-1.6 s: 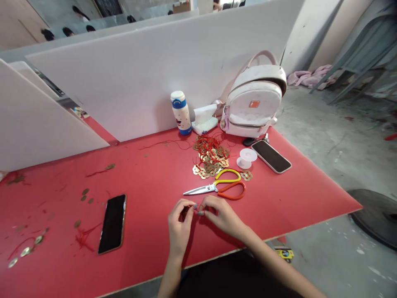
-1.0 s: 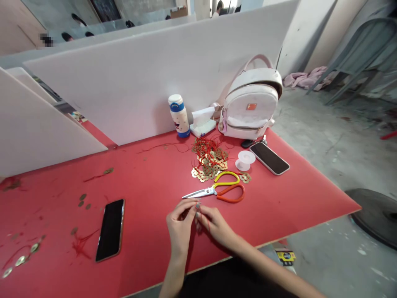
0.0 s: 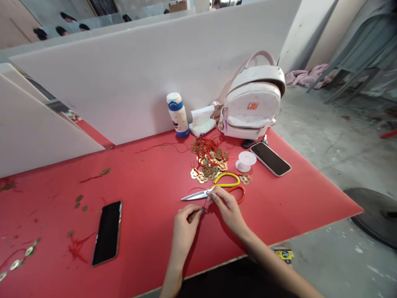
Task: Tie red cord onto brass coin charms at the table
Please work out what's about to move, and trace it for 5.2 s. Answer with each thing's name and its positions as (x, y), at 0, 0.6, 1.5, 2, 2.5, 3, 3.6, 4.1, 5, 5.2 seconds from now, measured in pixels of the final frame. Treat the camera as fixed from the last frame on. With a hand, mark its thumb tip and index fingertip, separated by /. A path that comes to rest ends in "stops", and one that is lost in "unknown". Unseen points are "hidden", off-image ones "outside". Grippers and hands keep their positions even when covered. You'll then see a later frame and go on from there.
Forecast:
brass coin charm with red cord: (198, 213) (198, 212) (194, 216) (195, 219) (195, 219) (196, 220) (195, 219) (195, 219) (198, 222) (198, 221)
left hand: (202, 211)/(205, 211) (198, 210)/(202, 210) (197, 214)/(202, 213) (197, 215)/(202, 215) (199, 217)/(202, 218) (199, 217)/(203, 218) (199, 216)/(202, 220) (197, 216)/(200, 219) (201, 220)/(204, 220) (201, 219)/(203, 220)
right hand: (212, 193)/(209, 204) (203, 205)/(202, 207) (204, 207)/(201, 210) (206, 206)/(205, 209) (204, 209)/(202, 212) (205, 210)/(201, 214) (204, 210)/(205, 213) (204, 213)/(204, 217) (204, 213)/(206, 216) (210, 205)/(209, 207)

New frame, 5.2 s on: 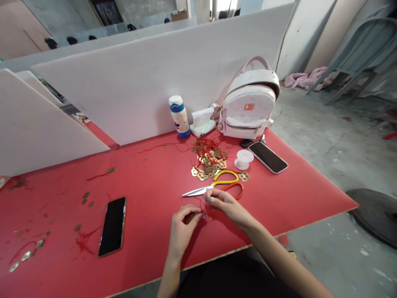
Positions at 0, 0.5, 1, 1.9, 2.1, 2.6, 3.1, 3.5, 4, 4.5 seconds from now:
left hand: (201, 213)/(203, 213) (198, 209)/(199, 210) (198, 210)/(199, 210) (203, 213)/(200, 211) (204, 213)/(201, 210) (202, 213)/(204, 212) (194, 208)/(197, 209) (201, 211)/(202, 219) (200, 212)/(202, 216) (197, 205)/(200, 203)
right hand: (208, 198)/(208, 201) (210, 200)/(209, 199) (202, 216)/(202, 219) (205, 204)/(205, 209) (206, 203)/(207, 209) (211, 193)/(208, 199) (201, 211)/(202, 217) (205, 206)/(205, 212) (205, 205)/(210, 214) (200, 226)/(203, 236)

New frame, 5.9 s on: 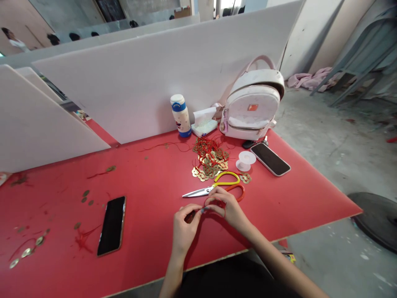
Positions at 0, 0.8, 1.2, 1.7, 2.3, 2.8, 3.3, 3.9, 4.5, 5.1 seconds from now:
brass coin charm with red cord: (197, 213) (197, 210) (197, 211) (197, 211) (196, 208) (196, 210) (196, 211) (196, 215) (193, 210) (187, 210)
left hand: (201, 210)/(205, 211) (199, 208)/(203, 208) (200, 209)/(204, 211) (200, 209)/(201, 210) (198, 207)/(200, 208) (201, 210)/(200, 211) (203, 210)/(198, 211) (201, 212)/(198, 216) (197, 206)/(198, 207) (192, 205)/(194, 207)
right hand: (205, 203)/(205, 207) (204, 205)/(205, 205) (203, 208)/(205, 208) (213, 191)/(217, 193) (201, 210)/(201, 215) (202, 213)/(196, 214) (204, 201)/(205, 208) (212, 193)/(212, 199) (201, 207)/(200, 210) (201, 218)/(201, 223)

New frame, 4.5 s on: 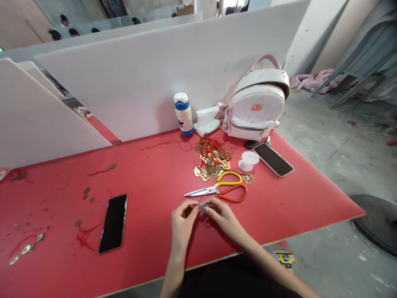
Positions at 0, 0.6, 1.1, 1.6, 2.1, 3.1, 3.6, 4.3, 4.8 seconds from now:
left hand: (199, 205)/(201, 206) (195, 204)/(197, 206) (204, 208)/(205, 214) (202, 205)/(204, 208) (198, 202)/(198, 202) (200, 205)/(204, 203) (197, 204)/(202, 203) (198, 205)/(202, 206) (201, 212)/(205, 214)
right hand: (204, 206)/(203, 209) (204, 217)/(203, 222) (207, 202)/(207, 210) (207, 205)/(210, 211) (199, 221)/(201, 230) (210, 193)/(208, 204) (203, 200)/(202, 200) (202, 202)/(203, 204) (202, 210)/(205, 211)

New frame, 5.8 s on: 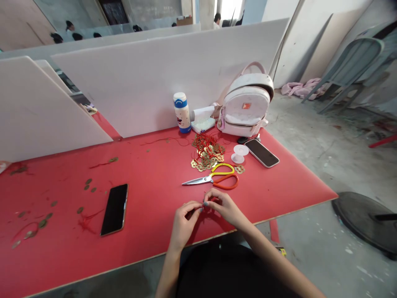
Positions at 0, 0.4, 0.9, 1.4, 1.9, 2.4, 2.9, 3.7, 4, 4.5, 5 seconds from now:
brass coin charm with red cord: (199, 209) (201, 209) (198, 200) (194, 192) (194, 190) (194, 190) (193, 192) (186, 193) (191, 194) (187, 194) (193, 193)
left hand: (201, 207)/(206, 209) (205, 207)/(207, 207) (197, 198)/(199, 199) (197, 191)/(198, 192) (196, 189)/(198, 188) (202, 189)/(197, 192) (200, 190)/(195, 196) (192, 191)/(193, 192) (189, 192)/(192, 193) (189, 188)/(189, 192) (196, 192)/(197, 196)
right hand: (204, 201)/(206, 204) (211, 193)/(211, 196) (214, 191)/(213, 191) (199, 199)/(198, 202) (197, 194)/(192, 189) (201, 183)/(201, 191) (204, 178)/(205, 186) (193, 194)/(191, 199) (198, 193)/(196, 200) (196, 193)/(196, 201) (197, 183)/(200, 193)

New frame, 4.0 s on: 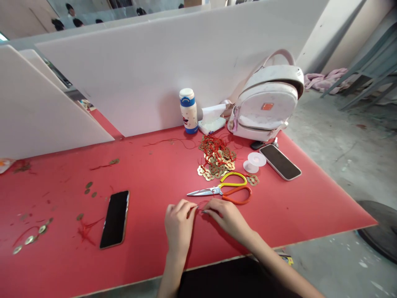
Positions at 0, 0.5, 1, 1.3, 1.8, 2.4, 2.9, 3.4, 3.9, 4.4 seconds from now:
left hand: (195, 206)/(199, 207) (196, 204)/(196, 208) (204, 210)/(206, 214) (198, 202)/(198, 202) (199, 204)/(203, 203) (202, 205)/(204, 204) (200, 205)/(203, 206) (202, 207)/(206, 208) (202, 207)/(206, 207) (201, 209)/(206, 211)
right hand: (205, 208)/(203, 216) (204, 209)/(203, 218) (206, 199)/(208, 210) (197, 219)/(200, 231) (210, 203)/(207, 214) (213, 198)/(212, 208) (210, 202)/(208, 212) (212, 197)/(211, 208) (208, 201)/(206, 203) (206, 205)/(205, 207)

